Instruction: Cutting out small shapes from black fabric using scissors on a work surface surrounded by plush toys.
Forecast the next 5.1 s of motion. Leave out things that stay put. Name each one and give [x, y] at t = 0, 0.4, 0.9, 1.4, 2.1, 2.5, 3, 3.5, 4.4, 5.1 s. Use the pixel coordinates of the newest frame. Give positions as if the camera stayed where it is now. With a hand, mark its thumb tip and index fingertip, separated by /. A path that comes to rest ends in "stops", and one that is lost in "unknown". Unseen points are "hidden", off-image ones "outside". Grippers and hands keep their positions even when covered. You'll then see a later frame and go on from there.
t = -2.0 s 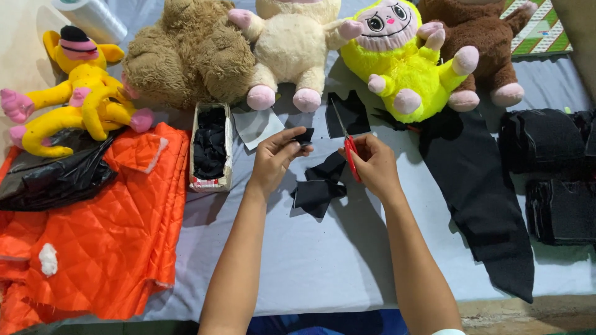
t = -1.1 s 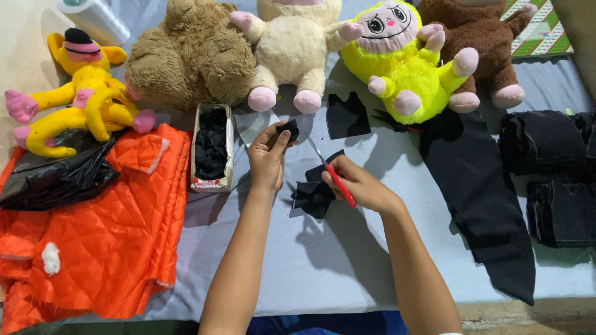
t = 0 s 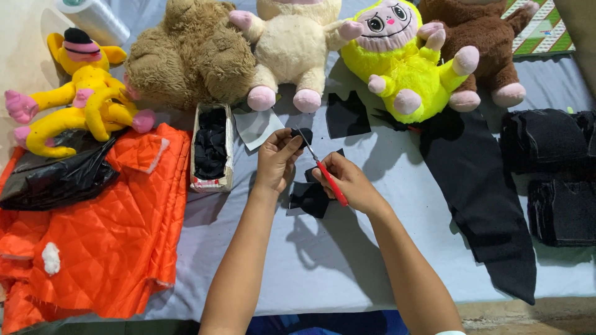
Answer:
red-handled scissors: [320, 166] [317, 169] [317, 173] [318, 175] [318, 177] [349, 167] [358, 158] [361, 150] [347, 163] [372, 169]
small black fabric cutout: [302, 136] [298, 140] [294, 148] [297, 154] [300, 160] [289, 143] [204, 140] hidden hidden hidden
left hand: [299, 138]/[293, 131] [297, 143]/[293, 122] [293, 149]/[294, 136] [296, 155]/[297, 145] [300, 159]/[300, 150] [291, 142]/[289, 135] [209, 148]/[205, 129] [240, 137]/[246, 126] [306, 170]/[304, 170] [293, 145]/[296, 150]
right hand: [314, 173]/[319, 176] [312, 175]/[316, 179] [310, 180]/[314, 185] [312, 181]/[317, 188] [311, 188]/[321, 194] [342, 173]/[350, 182] [349, 161]/[356, 173] [353, 155]/[358, 161] [342, 152]/[342, 146] [324, 139]/[323, 139]

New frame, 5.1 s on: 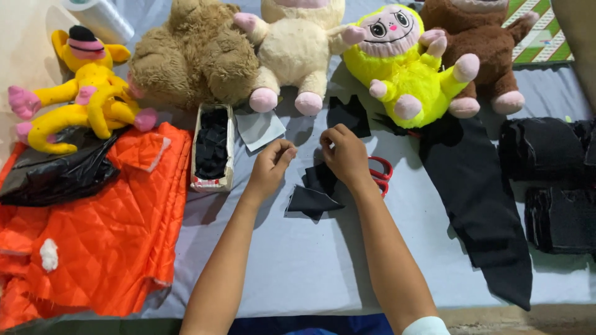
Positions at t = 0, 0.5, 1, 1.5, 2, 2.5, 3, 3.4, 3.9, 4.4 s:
red-handled scissors: [372, 173] [372, 173] [372, 173] [372, 173] [373, 169] [402, 185] stops
long black fabric scrap: [320, 179] [320, 179] [320, 179] [320, 179] [326, 174] [305, 159] [313, 185] [320, 195] stops
black fabric scrap with frayed edge: [310, 201] [310, 201] [310, 201] [310, 201] [310, 201] [315, 189] [349, 182] [333, 185] [330, 189] [315, 163]
left hand: [293, 148]/[296, 153] [306, 152]/[309, 150] [290, 151]/[293, 154] [221, 140]/[214, 125] [324, 174]/[317, 174] [291, 137]/[293, 142] [318, 159]/[322, 147] [332, 180]/[331, 156] [330, 177]/[328, 182] [315, 153]/[313, 127]
right hand: [324, 142]/[323, 143] [309, 155]/[307, 157] [326, 147]/[316, 148] [366, 132]/[364, 134] [377, 174]/[381, 162] [329, 175]/[328, 168] [350, 166]/[348, 163] [334, 163]/[337, 160] [326, 152]/[327, 156] [334, 151]/[330, 156]

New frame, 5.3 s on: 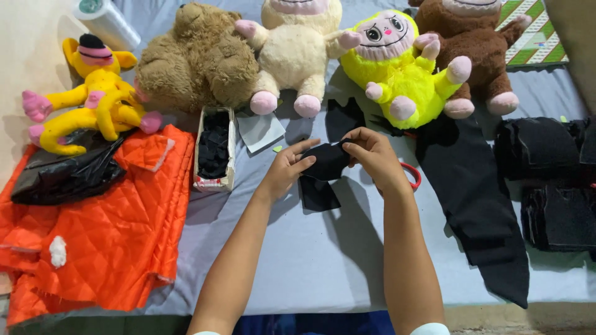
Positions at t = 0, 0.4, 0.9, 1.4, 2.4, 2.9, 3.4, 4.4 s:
black fabric scrap with frayed edge: [325, 161] [325, 164] [326, 163] [327, 160] [320, 161] [322, 160] [326, 156] [330, 146]
left hand: [316, 158]/[319, 138] [317, 161]/[320, 138] [317, 159]/[327, 151] [312, 160]/[324, 148] [320, 160]/[320, 134] [304, 151]/[295, 122] [304, 146]/[297, 125] [306, 148]/[306, 130]
right hand: [344, 145]/[342, 142] [341, 144]/[340, 143] [341, 145]/[338, 143] [344, 135]/[341, 132] [333, 152]/[332, 148] [336, 150]/[330, 146] [340, 149]/[337, 146] [352, 144]/[352, 140]

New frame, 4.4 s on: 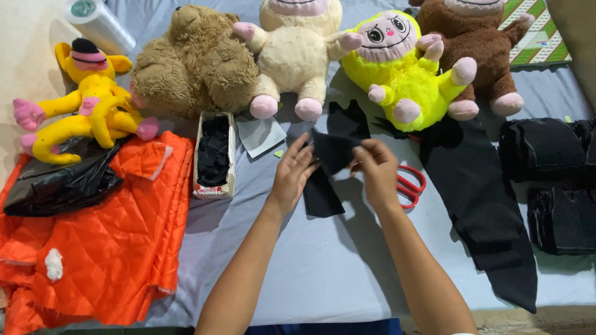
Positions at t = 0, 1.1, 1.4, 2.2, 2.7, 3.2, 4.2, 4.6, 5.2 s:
red-handled scissors: [404, 183] [404, 183] [404, 183] [404, 183] [389, 178] [337, 176] [324, 181] [327, 180] [334, 185]
black fabric scrap with frayed edge: [333, 152] [320, 157] [318, 177] [314, 170] [311, 158] [295, 151] [286, 148] stops
left hand: [309, 154]/[308, 135] [299, 153]/[310, 142] [318, 170]/[310, 169] [318, 163]/[322, 155] [315, 148]/[318, 141] [305, 155]/[297, 134] [297, 150]/[278, 123] stops
right hand: [356, 149]/[356, 145] [341, 159]/[338, 157] [330, 170]/[324, 169] [364, 158]/[366, 153] [397, 195]/[390, 172] [350, 185]/[340, 164] [324, 184]/[311, 182] [320, 187]/[311, 182] [327, 180]/[317, 185]

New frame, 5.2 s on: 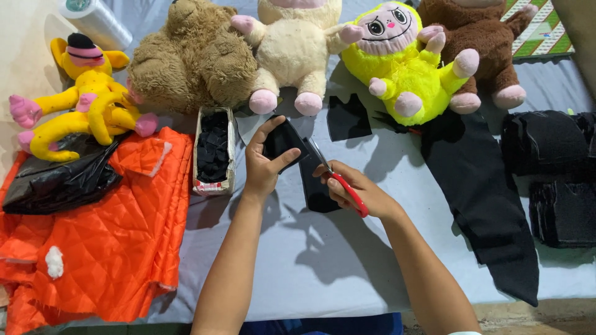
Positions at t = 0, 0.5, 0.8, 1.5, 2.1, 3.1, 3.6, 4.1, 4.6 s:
black fabric scrap with frayed edge: [284, 143] [292, 146] [292, 146] [292, 145] [299, 149] stops
left hand: [297, 149]/[276, 115] [308, 156]/[290, 118] [309, 156]/[291, 119] [307, 155]/[288, 117] [316, 162]/[299, 121] [315, 162]/[299, 120] [314, 162]/[298, 119] stops

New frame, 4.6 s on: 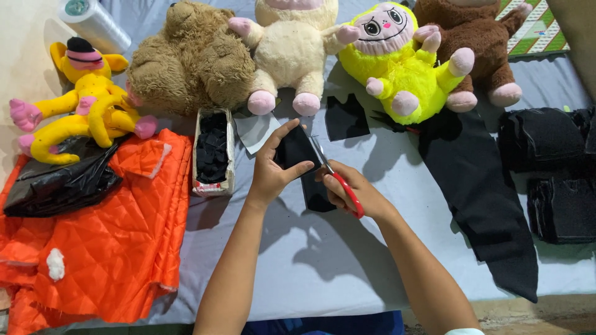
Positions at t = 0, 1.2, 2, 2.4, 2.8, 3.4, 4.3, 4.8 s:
red-handled scissors: [333, 173] [337, 173] [338, 174] [362, 157] [343, 172] stops
black fabric scrap with frayed edge: [296, 150] [308, 154] [308, 155] [308, 156] [314, 160] [312, 158] [318, 164] [317, 162]
left hand: [312, 162]/[293, 118] [327, 173]/[309, 118] [327, 173]/[308, 118] [327, 177]/[309, 121] [332, 180]/[316, 122] [330, 179]/[312, 120] [339, 188]/[321, 125] [338, 186]/[318, 123]
right hand: [325, 175]/[319, 185] [324, 176]/[324, 184] [323, 177]/[325, 186] [349, 154]/[345, 167] [332, 175]/[327, 184] [331, 172]/[331, 190] [330, 175]/[334, 186] [332, 177]/[333, 186]

